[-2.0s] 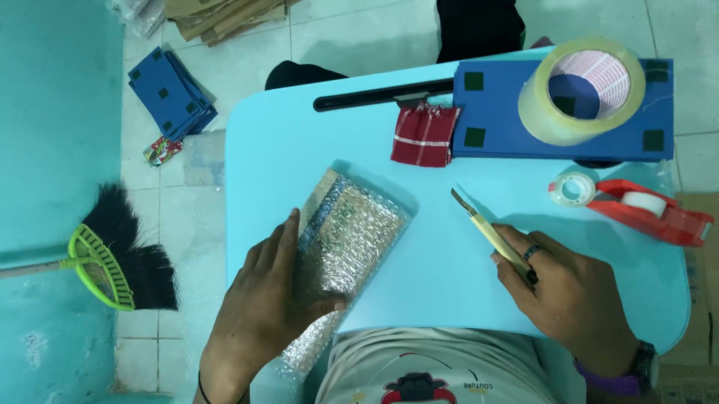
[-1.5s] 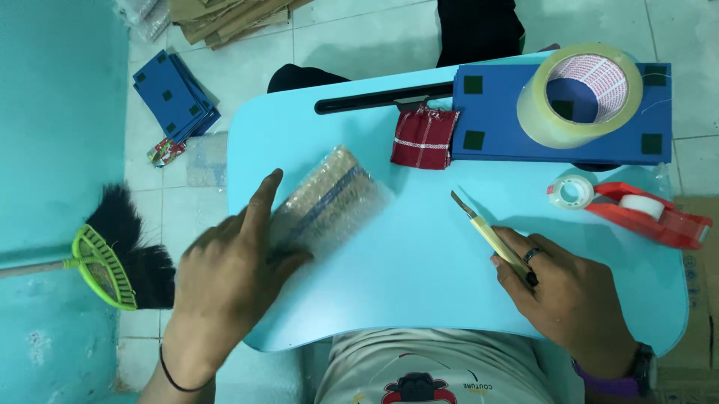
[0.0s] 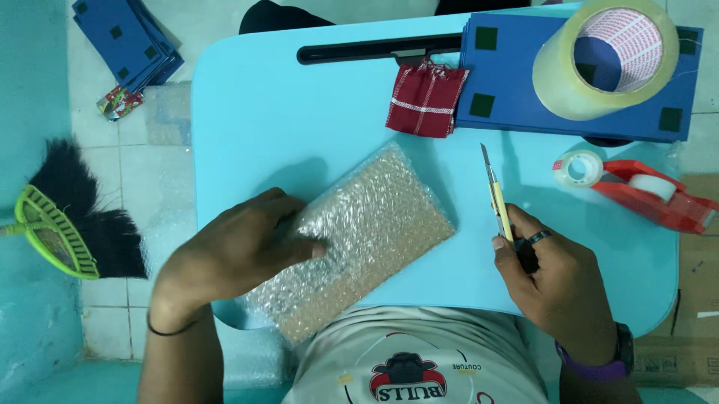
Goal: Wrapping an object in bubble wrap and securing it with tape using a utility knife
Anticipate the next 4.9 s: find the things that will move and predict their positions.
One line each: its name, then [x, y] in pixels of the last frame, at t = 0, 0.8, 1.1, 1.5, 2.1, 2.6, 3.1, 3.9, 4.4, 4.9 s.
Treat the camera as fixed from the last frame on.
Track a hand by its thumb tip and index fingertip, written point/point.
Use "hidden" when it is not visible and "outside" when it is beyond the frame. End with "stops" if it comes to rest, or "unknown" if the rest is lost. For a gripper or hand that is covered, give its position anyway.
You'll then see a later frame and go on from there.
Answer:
bubble-wrapped cardboard package: [348, 241] [282, 200] [296, 213] [298, 206] [328, 221] [334, 227] [339, 225] stops
yellow utility knife: [499, 202] [501, 203] [499, 213] [507, 214] [497, 207] [472, 203] stops
left hand: [323, 251]/[310, 231] [253, 216]/[247, 171] [261, 221]/[239, 194] [256, 204]/[238, 191] [300, 211]/[260, 173] [266, 149]/[250, 117] [294, 153]/[279, 109] [324, 201]/[351, 180] [355, 225]/[354, 205] [347, 239]/[354, 205]
right hand: [497, 247]/[501, 207] [500, 242]/[504, 206] [488, 245]/[497, 200] [496, 245]/[499, 207] [493, 238]/[493, 198] [479, 241]/[481, 202] stops

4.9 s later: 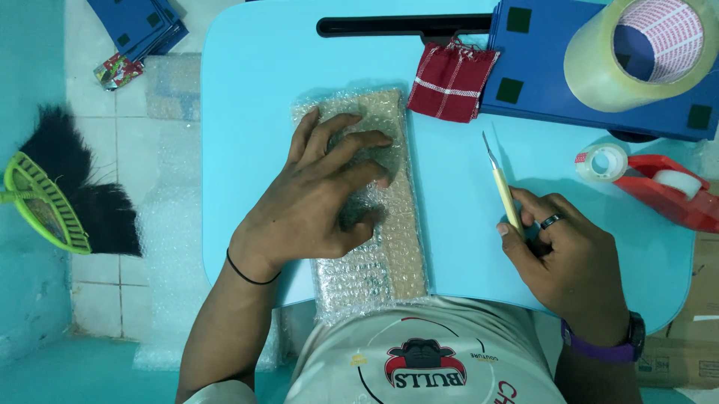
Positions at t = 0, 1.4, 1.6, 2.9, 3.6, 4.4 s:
bubble-wrapped cardboard package: [363, 204] [366, 209] [370, 216] [423, 78] [378, 179] [442, 123]
yellow utility knife: [503, 193] [484, 175] [493, 158] [476, 326] stops
left hand: [372, 225]/[382, 189] [317, 129]/[293, 147] [330, 142]/[301, 143] [374, 56]/outside [310, 130]/[403, 65] [345, 87]/[394, 54]
right hand: [505, 230]/[510, 194] [482, 195]/[480, 164] [491, 176]/[482, 157] [484, 139]/[472, 86] [454, 187]/[456, 177] [493, 140]/[483, 128]

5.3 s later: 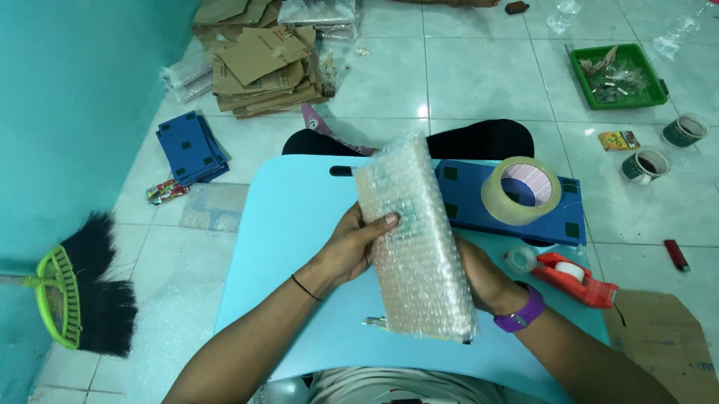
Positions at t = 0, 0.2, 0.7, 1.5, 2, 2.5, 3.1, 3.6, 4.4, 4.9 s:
bubble-wrapped cardboard package: [413, 240] [408, 226] [403, 222] [400, 214] [403, 234] [359, 204] [338, 263] [349, 292] [364, 290] [344, 255]
yellow utility knife: [380, 323] [380, 323] [380, 323] [380, 323] [380, 323] [380, 323] [424, 330] [440, 255] [450, 257] [499, 271]
left hand: [398, 210]/[394, 197] [392, 203]/[390, 191] [391, 208]/[385, 187] [330, 190]/[382, 198] [389, 220]/[359, 188] [356, 179]/[339, 156] [347, 239]/[328, 223] [355, 271]/[363, 227] [387, 249]/[370, 222] [346, 278]/[329, 199]
right hand: [420, 215]/[406, 222] [445, 207]/[420, 220] [433, 219]/[426, 209] [434, 232]/[433, 197] [436, 226]/[405, 223] [431, 240]/[415, 235] [439, 349]/[437, 334] [446, 279]/[460, 259] [456, 288]/[438, 251] [505, 301]/[482, 260]

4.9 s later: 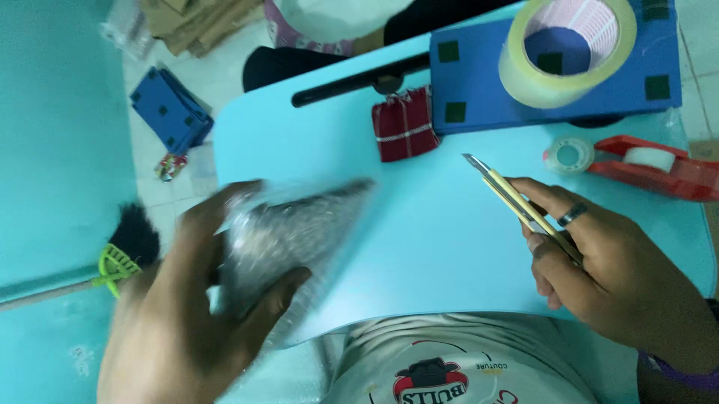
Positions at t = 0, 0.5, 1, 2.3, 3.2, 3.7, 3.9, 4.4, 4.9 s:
bubble-wrapped cardboard package: [286, 256] [339, 240] [345, 239] [349, 243] [351, 244] [350, 245] [349, 244] [348, 258] [343, 266]
yellow utility knife: [521, 208] [517, 204] [466, 213] [440, 216] [447, 226] [457, 236] [471, 244] [466, 186] [418, 193]
left hand: [296, 284]/[245, 187] [421, 257]/[398, 206] [411, 242]/[392, 185] [415, 242]/[405, 203] [414, 242]/[404, 205] [413, 242]/[403, 203] [413, 242]/[403, 205] [416, 262]/[405, 215] [415, 276]/[399, 230]
right hand: [537, 239]/[503, 184] [514, 235]/[497, 179] [471, 271]/[466, 210] [461, 278]/[435, 230] [465, 289]/[440, 233] [492, 299]/[456, 250] [507, 317]/[465, 262] [441, 237]/[457, 219] [421, 228]/[426, 203]

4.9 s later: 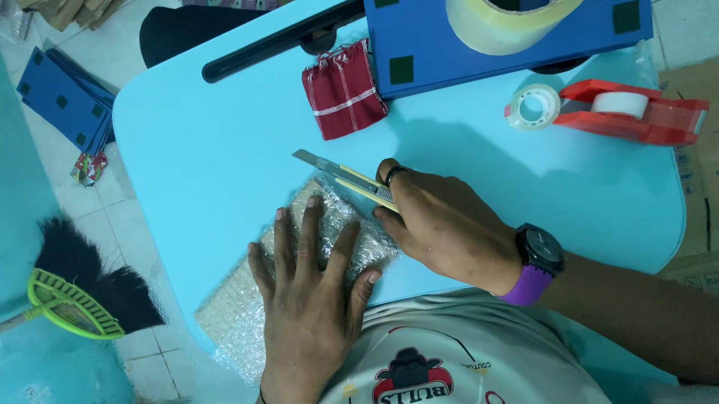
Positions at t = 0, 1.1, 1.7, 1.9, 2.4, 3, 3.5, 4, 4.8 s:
bubble-wrapped cardboard package: [292, 276] [299, 274] [312, 266] [309, 264] [303, 285] [255, 227] [290, 255] [309, 249] [322, 253]
yellow utility knife: [362, 185] [403, 174] [441, 193] [445, 189] [434, 188] [447, 185] [452, 185] [452, 183] [449, 180]
left hand: [377, 273]/[353, 222] [376, 269]/[344, 207] [370, 263]/[324, 200] [354, 257]/[305, 198] [315, 266]/[265, 240] [276, 272]/[239, 253] [363, 294]/[321, 251] [368, 275]/[324, 230] [302, 213]/[275, 170]
right hand: [378, 215]/[380, 185] [408, 209]/[433, 185] [469, 230]/[460, 200] [471, 233]/[467, 205] [458, 228]/[451, 205] [468, 228]/[460, 209] [469, 223]/[457, 200] [470, 223]/[460, 198] [466, 218]/[456, 198]

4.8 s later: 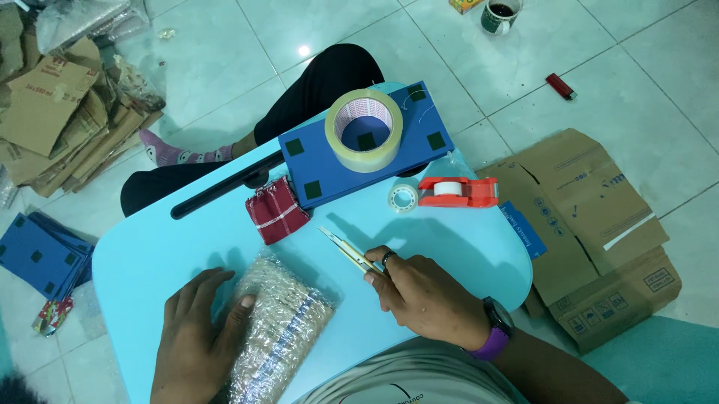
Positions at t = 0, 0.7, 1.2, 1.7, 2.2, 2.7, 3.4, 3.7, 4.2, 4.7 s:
left hand: [248, 301]/[227, 273] [248, 301]/[231, 274] [247, 300]/[232, 275] [247, 301]/[231, 274] [248, 299]/[232, 273] [247, 301]/[232, 275] [247, 300]/[233, 275] [248, 300]/[233, 274] [268, 335]/[216, 293] [203, 320]/[184, 290]

